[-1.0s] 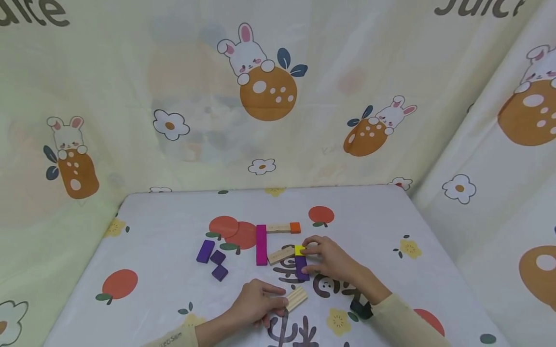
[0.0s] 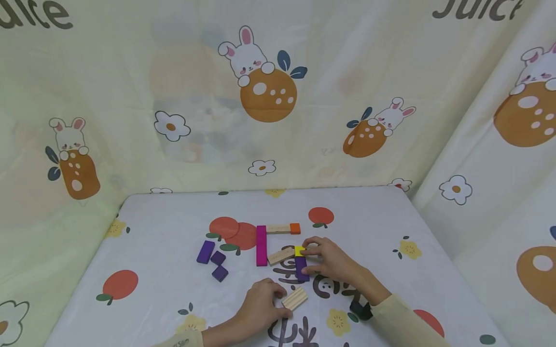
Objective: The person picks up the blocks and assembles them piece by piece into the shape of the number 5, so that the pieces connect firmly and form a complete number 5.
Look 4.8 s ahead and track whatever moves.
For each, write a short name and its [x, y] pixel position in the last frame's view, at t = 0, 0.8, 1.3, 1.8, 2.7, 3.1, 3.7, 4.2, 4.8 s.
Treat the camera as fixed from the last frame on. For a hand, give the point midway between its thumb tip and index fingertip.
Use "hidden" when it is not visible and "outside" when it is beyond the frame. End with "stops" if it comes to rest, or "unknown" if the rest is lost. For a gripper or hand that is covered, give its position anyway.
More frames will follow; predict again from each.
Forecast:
purple rectangular block: [205, 253] [205, 253] [205, 253] [205, 253] [205, 253] [207, 252] [202, 250] [197, 241] [247, 283]
left hand: [299, 300] [301, 297] [302, 295] [302, 294] [225, 241] [217, 259] [206, 252] [204, 245] [248, 282]

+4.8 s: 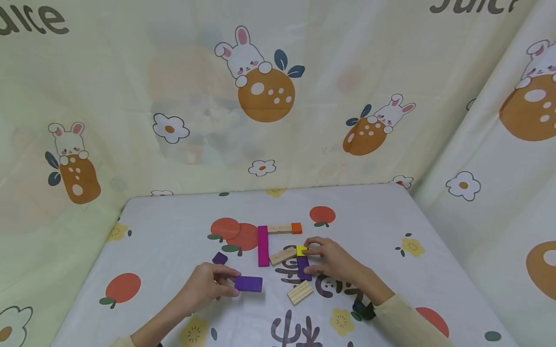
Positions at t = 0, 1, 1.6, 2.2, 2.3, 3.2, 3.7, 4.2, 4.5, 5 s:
purple rectangular block: [248, 283] [256, 305] [266, 307] [275, 306] stops
left hand: [250, 282] [261, 297] [274, 302] [282, 300] [282, 299] [282, 296] [270, 272] [230, 264] [232, 271] [242, 270]

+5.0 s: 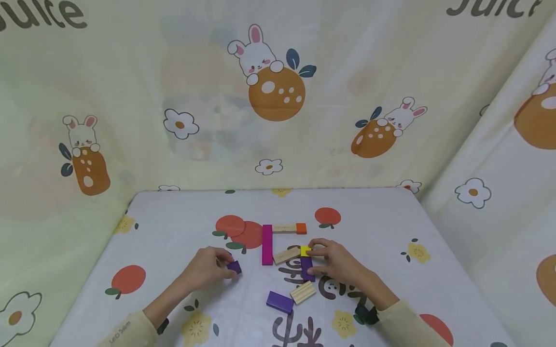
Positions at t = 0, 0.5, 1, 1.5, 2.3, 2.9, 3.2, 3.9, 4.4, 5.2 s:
small purple square block: [234, 267] [250, 294] [259, 292] stops
small purple square block: [224, 256] [224, 256] [224, 256] [224, 256] [224, 256] [224, 256] [224, 255] [236, 276] [239, 280] [248, 283]
left hand: [246, 268] [262, 291] [270, 288] [272, 290] [229, 245] [231, 257] [234, 257] [245, 271] [246, 271] [258, 275]

